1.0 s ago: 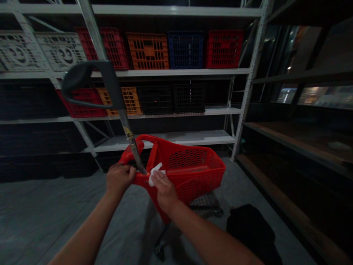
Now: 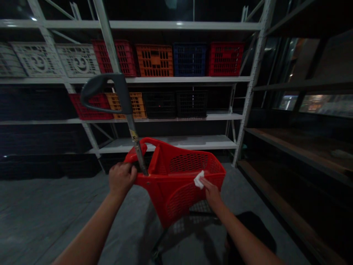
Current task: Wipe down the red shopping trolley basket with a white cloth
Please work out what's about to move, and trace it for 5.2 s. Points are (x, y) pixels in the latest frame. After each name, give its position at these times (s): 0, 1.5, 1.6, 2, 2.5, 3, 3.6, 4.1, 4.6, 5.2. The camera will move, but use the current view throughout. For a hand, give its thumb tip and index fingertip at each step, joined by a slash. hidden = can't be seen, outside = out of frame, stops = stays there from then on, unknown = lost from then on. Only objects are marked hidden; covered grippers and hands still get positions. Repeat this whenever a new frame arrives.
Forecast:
white cloth: (199, 180) (192, 251) (190, 249) (181, 239) (174, 216) (187, 167) (160, 175) (154, 174) (209, 177) (179, 177)
left hand: (135, 167)/(132, 169) (191, 252)/(194, 250) unknown
right hand: (207, 190)/(199, 180) (175, 151)/(176, 151) (175, 153)/(176, 154) (175, 162)/(172, 157) (177, 208)/(169, 207) (189, 175)/(186, 167) (169, 186)/(160, 174) (160, 185)/(154, 173) (213, 186)/(208, 175) (186, 188)/(178, 176)

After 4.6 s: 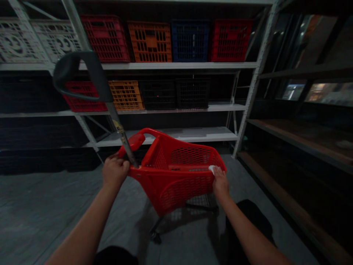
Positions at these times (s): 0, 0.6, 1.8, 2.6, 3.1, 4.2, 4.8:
red shopping trolley: (173, 172) (174, 173) (161, 173) (161, 173) (162, 172) (163, 179) (164, 178)
white cloth: (212, 169) (182, 170) (194, 181) (191, 181) (175, 197) (194, 187) (177, 199)
left hand: (126, 161)/(127, 167) (128, 162)/(127, 168) (169, 188)/(170, 181) (163, 187)/(158, 176) (161, 189)/(152, 179) (149, 197)/(156, 192) (163, 191)/(161, 194)
right hand: (216, 178)/(211, 167) (190, 181)/(181, 169) (204, 189)/(193, 183) (201, 193)/(192, 182) (188, 210)/(177, 201) (207, 195)/(195, 191) (190, 211)/(177, 205)

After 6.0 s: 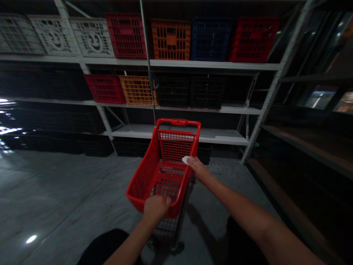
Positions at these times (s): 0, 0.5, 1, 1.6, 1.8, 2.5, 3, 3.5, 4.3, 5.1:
red shopping trolley: (167, 171) (163, 173) (163, 176) (167, 176) (166, 175) (168, 178) (170, 179) (171, 178) (172, 178) (167, 177)
white cloth: (186, 160) (165, 196) (158, 203) (174, 176) (166, 180) (223, 137) (215, 153) (238, 157) (238, 149) (220, 144)
left hand: (168, 196)/(164, 204) (159, 201)/(156, 208) (152, 207)/(148, 214) (155, 192)/(153, 199) (168, 187)/(162, 188) (152, 189)/(146, 194) (153, 191)/(147, 195) (154, 191)/(148, 194) (154, 191)/(149, 194) (140, 186)/(138, 187)
right hand: (190, 170)/(183, 165) (179, 202)/(168, 195) (167, 220)/(156, 210) (179, 187)/(172, 176) (168, 194)/(163, 183) (228, 144)/(222, 136) (219, 164)/(218, 153) (237, 166)/(238, 158) (234, 149)/(235, 149) (223, 147)/(220, 145)

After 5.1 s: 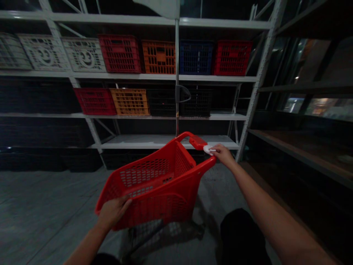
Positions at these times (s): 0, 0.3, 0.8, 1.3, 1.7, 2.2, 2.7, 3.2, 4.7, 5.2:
red shopping trolley: (159, 188) (156, 185) (152, 178) (153, 179) (152, 180) (151, 180) (153, 178) (156, 175) (160, 172) (160, 172)
white cloth: (208, 149) (202, 154) (186, 160) (179, 171) (188, 161) (184, 163) (197, 173) (180, 156) hidden (162, 169)
left hand: (130, 199)/(129, 201) (138, 186)/(138, 183) (163, 172)/(164, 177) (162, 173)/(163, 177) (163, 173)/(164, 177) (162, 174)/(162, 178) (153, 176)/(155, 180) (171, 179)/(168, 176) (154, 173)/(153, 176) (154, 173)/(154, 175)
right hand: (211, 152)/(209, 151) (203, 154)/(203, 157) (189, 161)/(185, 164) (179, 170)/(181, 173) (193, 167)/(187, 161) (186, 166)/(184, 162) (199, 176)/(196, 171) (177, 163)/(172, 158) unknown

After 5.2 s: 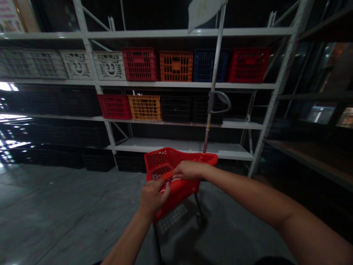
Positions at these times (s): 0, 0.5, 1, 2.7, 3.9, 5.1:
red shopping trolley: (174, 183) (173, 183) (176, 182) (173, 181) (176, 185) (186, 187)
white cloth: (175, 180) (187, 160) (209, 158) (202, 185) (193, 133) (183, 185)
left hand: (168, 184)/(167, 185) (167, 183)/(166, 185) (165, 183)/(163, 186) (167, 173)/(166, 169) (158, 174)/(163, 169) (167, 184)/(162, 193)
right hand: (175, 179)/(174, 180) (193, 160)/(192, 164) (204, 161)/(200, 160) (202, 199)/(198, 192) (194, 132)/(198, 134) (186, 192)/(179, 185)

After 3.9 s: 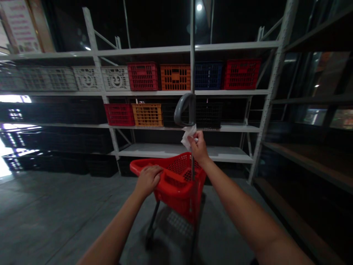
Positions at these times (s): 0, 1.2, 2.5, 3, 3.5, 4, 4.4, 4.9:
red shopping trolley: (175, 184) (185, 185) (186, 190) (187, 188) (185, 187) (189, 189) stops
white cloth: (189, 137) (182, 184) (168, 174) (167, 169) (167, 165) (174, 187) (187, 187) (201, 185)
left hand: (160, 174)/(164, 170) (168, 182)/(163, 191) (156, 188)/(152, 198) (154, 189)/(151, 198) (152, 187)/(149, 197) (153, 182)/(150, 191) (154, 179)/(151, 185) (154, 175)/(152, 180)
right hand: (190, 136)/(193, 137) (185, 190)/(178, 184) (167, 177)/(160, 177) unknown

